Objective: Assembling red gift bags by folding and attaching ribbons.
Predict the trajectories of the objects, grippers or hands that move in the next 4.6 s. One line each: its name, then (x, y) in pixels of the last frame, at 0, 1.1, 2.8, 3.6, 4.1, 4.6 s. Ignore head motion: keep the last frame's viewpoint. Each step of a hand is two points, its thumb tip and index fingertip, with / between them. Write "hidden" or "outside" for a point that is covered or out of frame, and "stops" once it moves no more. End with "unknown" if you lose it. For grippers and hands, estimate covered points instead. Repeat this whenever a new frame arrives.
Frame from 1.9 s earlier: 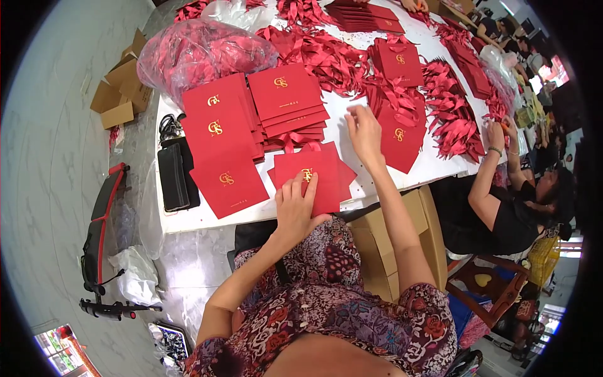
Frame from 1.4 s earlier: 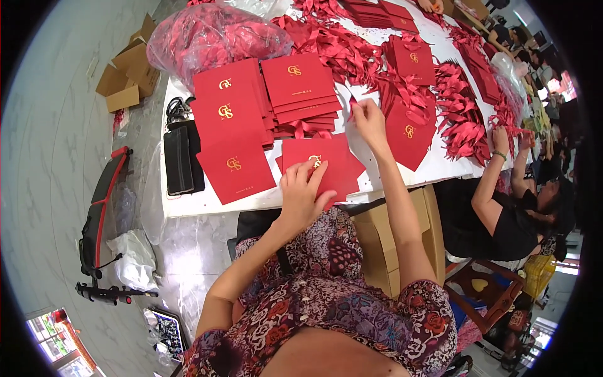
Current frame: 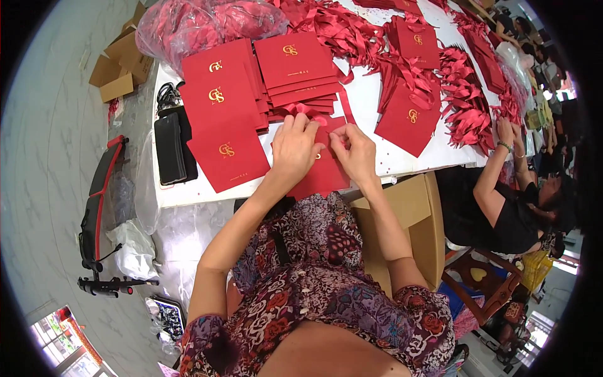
red gift bag with gold logo: (316, 165) (311, 171) (296, 172) (313, 172) (311, 169) (316, 173)
red satin ribbon: (347, 109) (337, 156) (329, 144) (341, 139) (345, 137) (349, 138)
left hand: (320, 145)/(316, 121) (318, 154)/(323, 146) (334, 155)/(320, 137) (308, 155)/(305, 153) (299, 147)/(294, 131) (305, 157)/(303, 139)
right hand: (333, 137)/(338, 137) (334, 143)/(336, 142) (329, 124)/(328, 132) (309, 166)/(311, 153) (312, 147)/(316, 142) (315, 147)/(322, 145)

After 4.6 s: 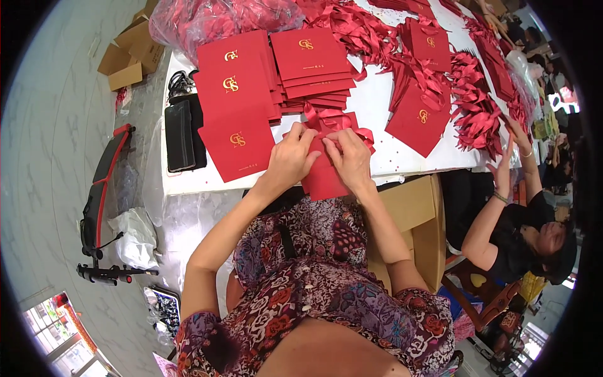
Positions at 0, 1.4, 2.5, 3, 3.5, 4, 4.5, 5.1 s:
red gift bag with gold logo: (326, 168) (331, 171) (326, 178) (320, 182) (319, 182) (320, 177) (336, 161) (348, 144)
red satin ribbon: (361, 135) (360, 140) (348, 167) (336, 164) (334, 164) (339, 161) (343, 140) (362, 116)
left hand: (316, 151)/(315, 133) (317, 142)/(315, 138) (326, 156)/(327, 153) (323, 149)/(312, 143) (327, 130)/(318, 118) (331, 126)/(330, 123) (327, 141)/(318, 112) (336, 134)/(324, 103)
right hand: (327, 142)/(333, 140) (322, 148)/(327, 145) (328, 145)/(327, 150) (337, 111)/(336, 116) (335, 129)/(342, 129) (338, 119)/(337, 123) (366, 101)/(362, 105) (386, 113)/(393, 104)

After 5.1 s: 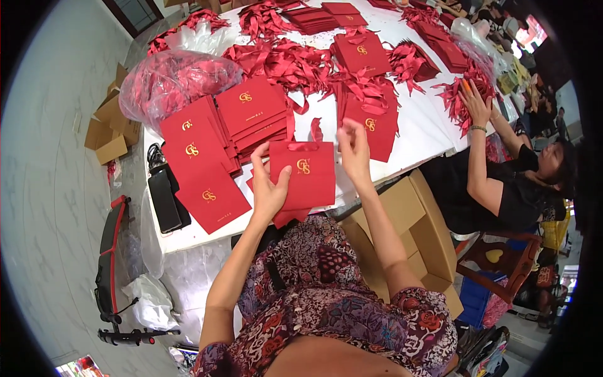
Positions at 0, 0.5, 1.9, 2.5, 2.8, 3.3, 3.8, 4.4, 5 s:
red gift bag with gold logo: (302, 174) (364, 128) (374, 130) stops
red gift bag with gold logo: (213, 201) (213, 201) (219, 206) (287, 208) (293, 204) (290, 204) (292, 204) (291, 205) (284, 210)
red satin ribbon: (303, 146) (373, 105) (379, 104) stops
red satin ribbon: hidden hidden (311, 111) (318, 155) (327, 155) (321, 152) (336, 148) (337, 149) (312, 190)
left hand: (293, 168)/(274, 144) (298, 172)/(295, 154) (192, 200)/(190, 199) (273, 181)/(271, 179) (283, 180)/(280, 179) (287, 181)/(281, 183) (290, 186)/(281, 172) (285, 183)/(287, 171) (294, 190)/(292, 183)
right hand: (336, 133)/(342, 123) (367, 136)/(391, 119) (318, 121)/(326, 123) (294, 167)/(286, 167) (289, 167)/(288, 163) (295, 183)/(304, 176) (304, 177)/(308, 174) (299, 174)/(305, 172) (302, 181)/(307, 183)

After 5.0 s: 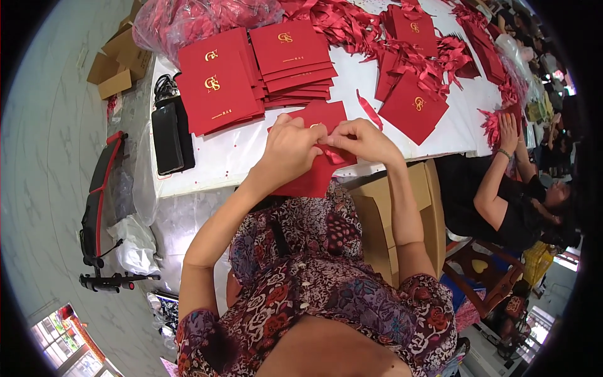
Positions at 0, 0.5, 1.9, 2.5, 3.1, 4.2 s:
red gift bag with gold logo: (305, 170) (309, 167) (311, 157) (314, 156) (315, 159) (313, 162)
red satin ribbon: (339, 154) (331, 130) (335, 120) (340, 120) (339, 117) (328, 152)
left hand: (321, 150)/(320, 141) (329, 156)/(320, 147) (298, 134)/(301, 129) (300, 134)/(293, 118) (294, 131)/(295, 124) (310, 139)/(305, 134)
right hand: (330, 142)/(332, 145) (337, 107)/(335, 113) (301, 145)/(301, 133) (311, 132)/(315, 128) (304, 135)/(312, 132) (309, 130)/(311, 132)

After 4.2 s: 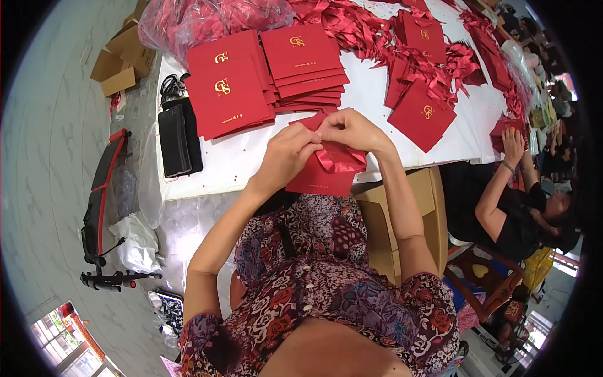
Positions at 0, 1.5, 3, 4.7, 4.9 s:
red gift bag with gold logo: (322, 168) (320, 173) (317, 152) (319, 160) (318, 161)
red satin ribbon: (337, 158) (335, 160) (328, 105) (329, 98) (325, 99)
red satin ribbon: hidden hidden (345, 67) (346, 137) (344, 137)
left hand: (319, 145)/(315, 140) (318, 127)/(316, 122) (338, 184)/(336, 147) (327, 140)/(324, 120) (327, 138)/(324, 123)
right hand: (319, 135)/(320, 137) (325, 121)/(324, 121) (347, 65)/(349, 64) (342, 132)/(343, 127) (337, 133)/(341, 131)

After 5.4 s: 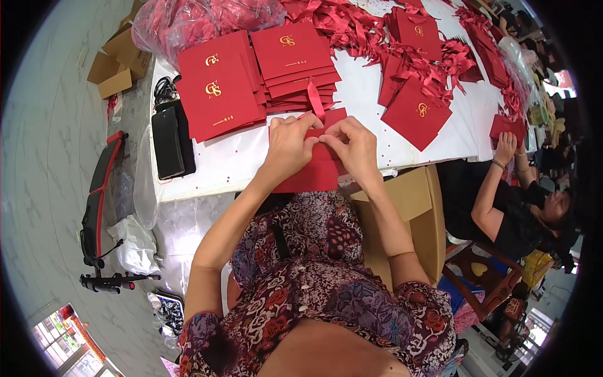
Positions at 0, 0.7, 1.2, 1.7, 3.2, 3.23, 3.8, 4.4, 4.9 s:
red gift bag with gold logo: (309, 164) (308, 163) (303, 161) (298, 155) (316, 161) (316, 161) (316, 162) (319, 162) (321, 164)
red satin ribbon: (316, 100) (328, 100) (325, 110) (312, 109) (328, 108) (328, 108) (327, 109) stops
red satin ribbon: (335, 140) (338, 155) (334, 150) (327, 157) (324, 135) (324, 135) (325, 141) (321, 144) (326, 147)
left hand: (314, 138)/(316, 127) (325, 143)/(324, 135) (317, 133)/(309, 125) (330, 142)/(320, 126) (306, 136)/(298, 119) (305, 136)/(298, 120) (304, 138)/(304, 125) (295, 132)/(295, 129) (298, 132)/(298, 131)
right hand: (323, 137)/(331, 133) (321, 133)/(324, 140) (344, 116)/(348, 120) (323, 125)/(327, 136) (312, 131)/(316, 128) (311, 130)/(315, 128) (314, 138)/(321, 136) (312, 140)/(319, 140) (313, 143)/(321, 143)

